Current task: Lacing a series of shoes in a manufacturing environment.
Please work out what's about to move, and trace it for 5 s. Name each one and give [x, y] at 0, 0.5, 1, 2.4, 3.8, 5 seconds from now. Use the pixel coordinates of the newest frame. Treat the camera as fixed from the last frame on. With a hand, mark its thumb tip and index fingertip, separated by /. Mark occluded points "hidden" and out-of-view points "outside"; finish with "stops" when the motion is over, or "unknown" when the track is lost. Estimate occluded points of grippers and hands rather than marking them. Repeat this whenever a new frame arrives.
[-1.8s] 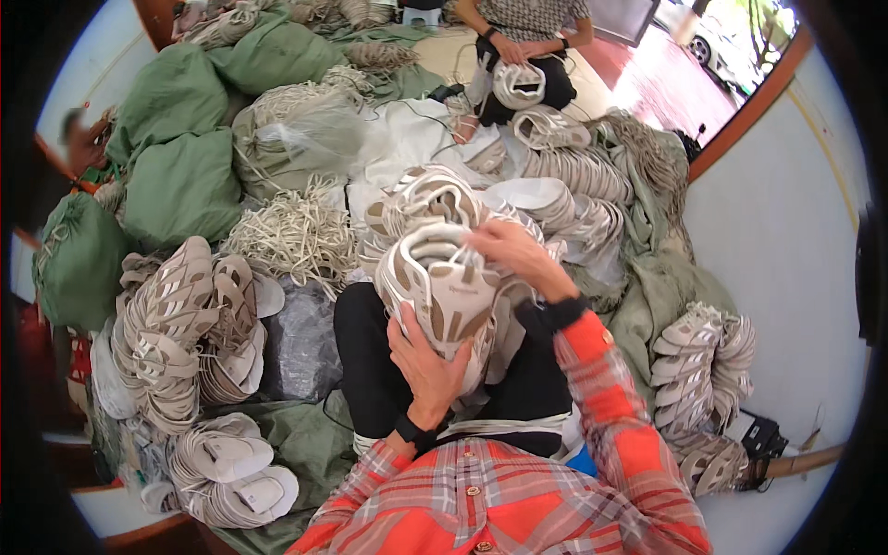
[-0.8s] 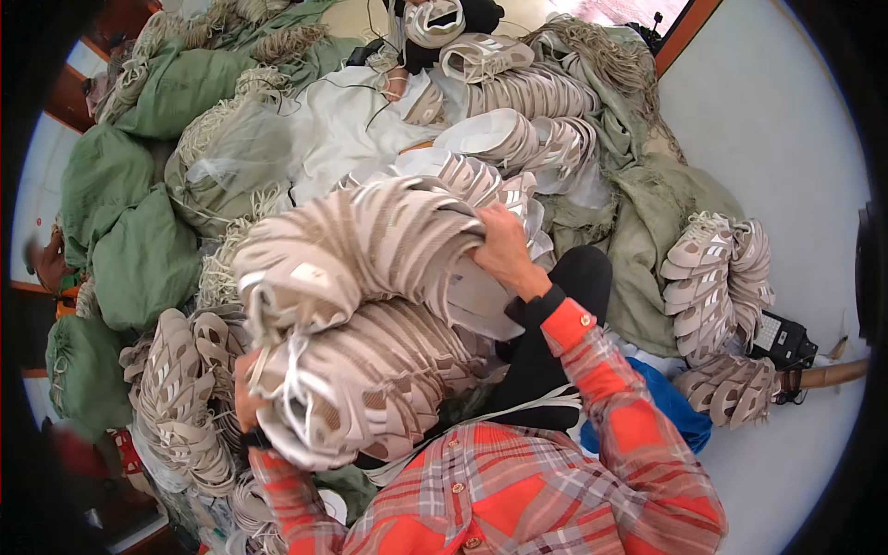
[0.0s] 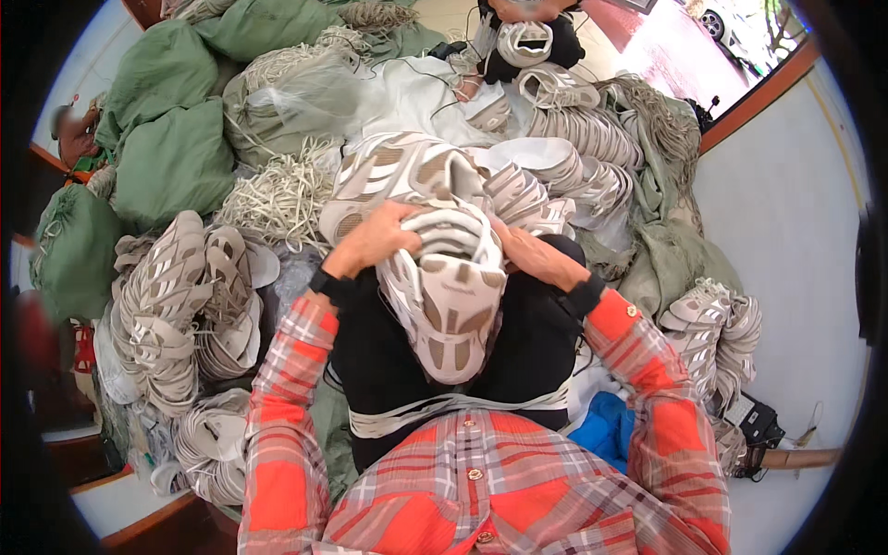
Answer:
left hand: [415, 246]/[436, 227] [405, 236]/[428, 219] [408, 260]/[394, 254] [453, 287]/[443, 248] [445, 274]/[433, 226] [429, 307]/[398, 280]
right hand: [493, 220]/[480, 241] [483, 229]/[485, 226] [437, 286]/[440, 260] [499, 267]/[479, 260] [455, 254]/[455, 223] [440, 194]/[447, 172]

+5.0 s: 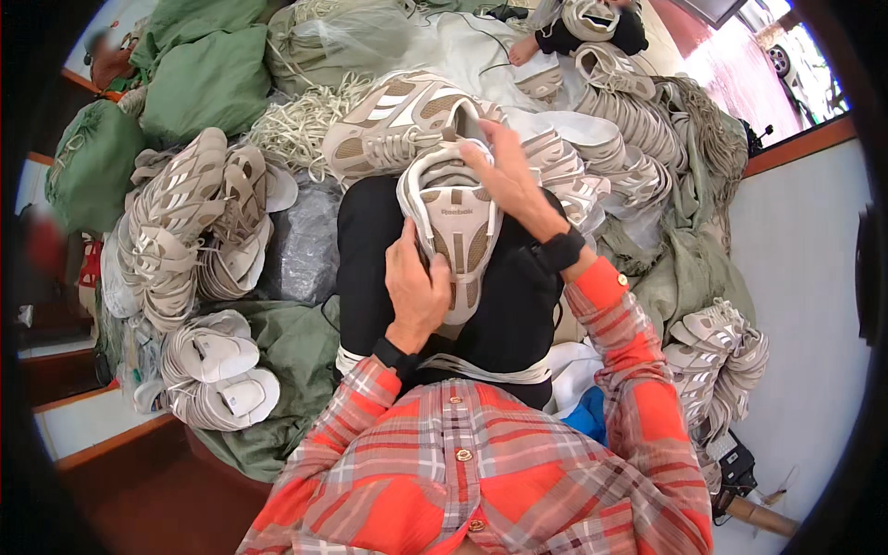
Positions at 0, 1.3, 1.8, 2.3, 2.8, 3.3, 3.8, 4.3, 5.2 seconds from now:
flat cream shoelace: hidden [434, 363] [453, 351] [429, 295] [460, 344] stops
left hand: [439, 256]/[411, 223] [413, 330]/[416, 323] [390, 344]/[391, 351] [137, 278]/[144, 289] [222, 350]/[220, 355] [441, 285]/[446, 268] [443, 286]/[449, 271] stops
right hand: [472, 141]/[483, 121] [463, 361]/[468, 360] [509, 374]/[514, 378] [631, 298]/[631, 296] [657, 291]/[655, 280] [477, 281]/[479, 278] [480, 278]/[486, 277] [480, 284]/[479, 278] [484, 292]/[477, 279]

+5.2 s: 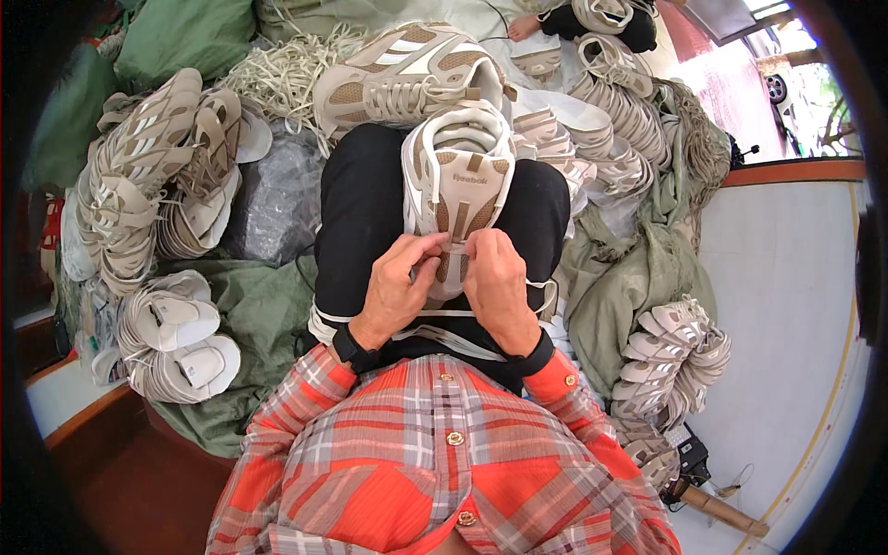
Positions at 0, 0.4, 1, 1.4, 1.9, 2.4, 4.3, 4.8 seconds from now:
flat cream shoelace: [447, 314] [446, 312] [446, 312] [448, 313] [444, 314] [442, 243] [458, 247] [513, 256]
left hand: [435, 260]/[444, 236] [433, 260]/[445, 236] [433, 254]/[428, 237] [442, 250]/[441, 242] [438, 250]/[440, 245] [372, 229]/[367, 227] [554, 208]/[551, 228] [420, 251]/[419, 257]
right hand: [478, 262]/[474, 248] [475, 258]/[473, 248] [472, 244]/[477, 240] [468, 248]/[483, 236] [478, 252]/[487, 237] [492, 284]/[492, 272] [598, 270]/[593, 275] [684, 224]/[678, 190]

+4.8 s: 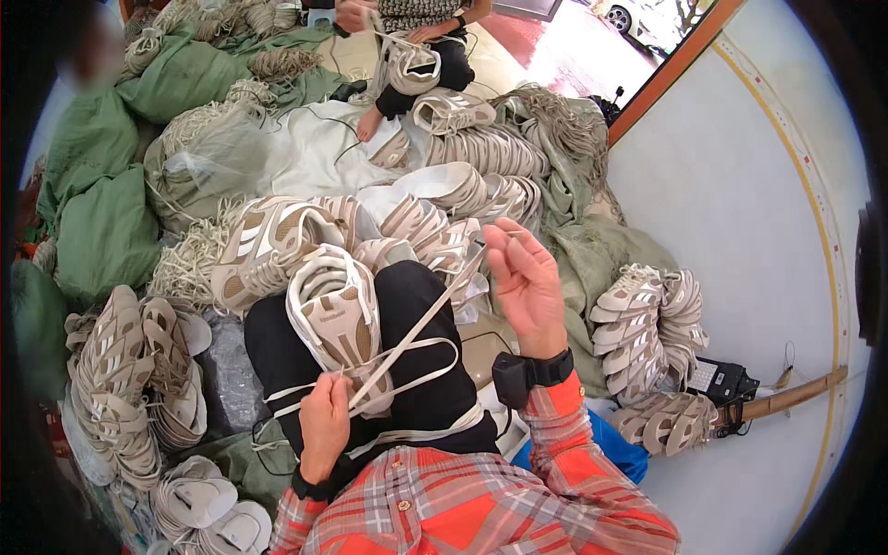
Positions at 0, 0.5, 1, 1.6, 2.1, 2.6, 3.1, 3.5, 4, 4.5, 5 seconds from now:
flat cream shoelace: [395, 354] [368, 370] [368, 397] [392, 374] [413, 358] [383, 459] [356, 392] [366, 364] [376, 358] stops
left hand: [340, 379]/[344, 383] [361, 353]/[366, 344] [361, 374]/[363, 363] [366, 377]/[357, 361] [376, 362]/[369, 358] [368, 382]/[362, 365] [240, 458]/[244, 456] [193, 432]/[191, 428] [366, 370]/[369, 342] [366, 359]/[374, 351] [364, 347]/[359, 345]
right hand: [520, 243]/[501, 217] [369, 348]/[362, 340] [361, 357]/[361, 352] [343, 531]/[326, 504] [291, 437]/[288, 386] [414, 372]/[421, 307] [716, 218]/[708, 198] [583, 274]/[576, 259] [396, 356]/[398, 354] [389, 361]/[391, 356] [397, 362]/[394, 355]

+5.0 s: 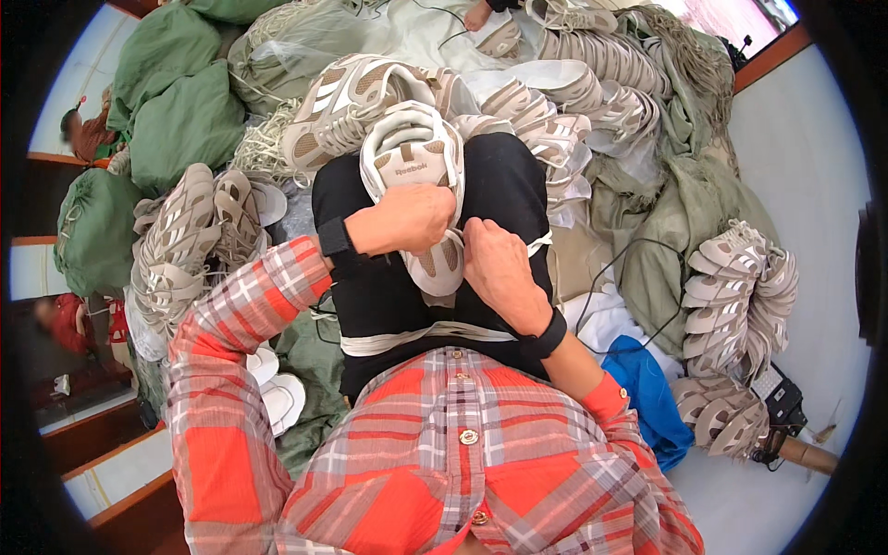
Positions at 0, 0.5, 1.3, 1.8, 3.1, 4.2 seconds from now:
flat cream shoelace: [452, 236] [461, 245] [407, 236] [406, 235] [361, 325] [421, 240]
left hand: [439, 223]/[435, 221] [453, 225]/[450, 214] [53, 348]/[47, 327] [292, 227]/[293, 207] [216, 356]/[219, 350] [419, 245]/[412, 253]
right hand: [473, 247]/[471, 239] [472, 237]/[467, 230] [479, 276]/[486, 265] [359, 139]/[366, 159] [521, 288]/[524, 276] [425, 242]/[417, 237]

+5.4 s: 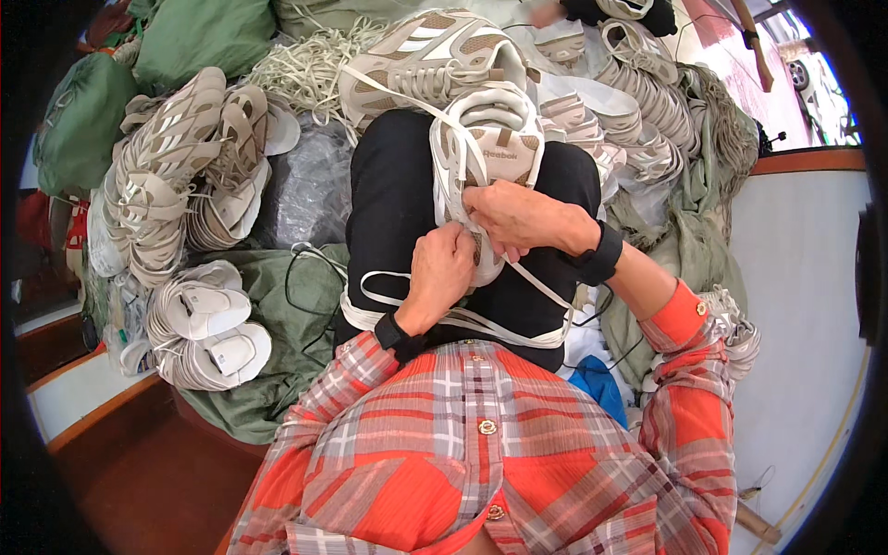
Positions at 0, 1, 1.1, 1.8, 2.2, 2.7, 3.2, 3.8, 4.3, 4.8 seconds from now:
flat cream shoelace: [475, 229] [513, 240] [513, 241] [508, 228] [479, 224] [494, 220] [509, 217] [508, 221] [502, 222] [516, 219]
left hand: [467, 233]/[465, 251] [470, 247]/[461, 249] [471, 252]/[465, 260] [481, 260]/[472, 267] [352, 318]/[357, 313] [453, 227]/[481, 186] [472, 203]/[478, 195] [494, 217]/[498, 205] [497, 207]/[500, 201] [490, 209]/[497, 200]
right hand: [483, 222]/[486, 224] [690, 184]/[660, 167] [699, 171]/[667, 151] [695, 177]/[663, 154] [766, 223]/[763, 212] unknown

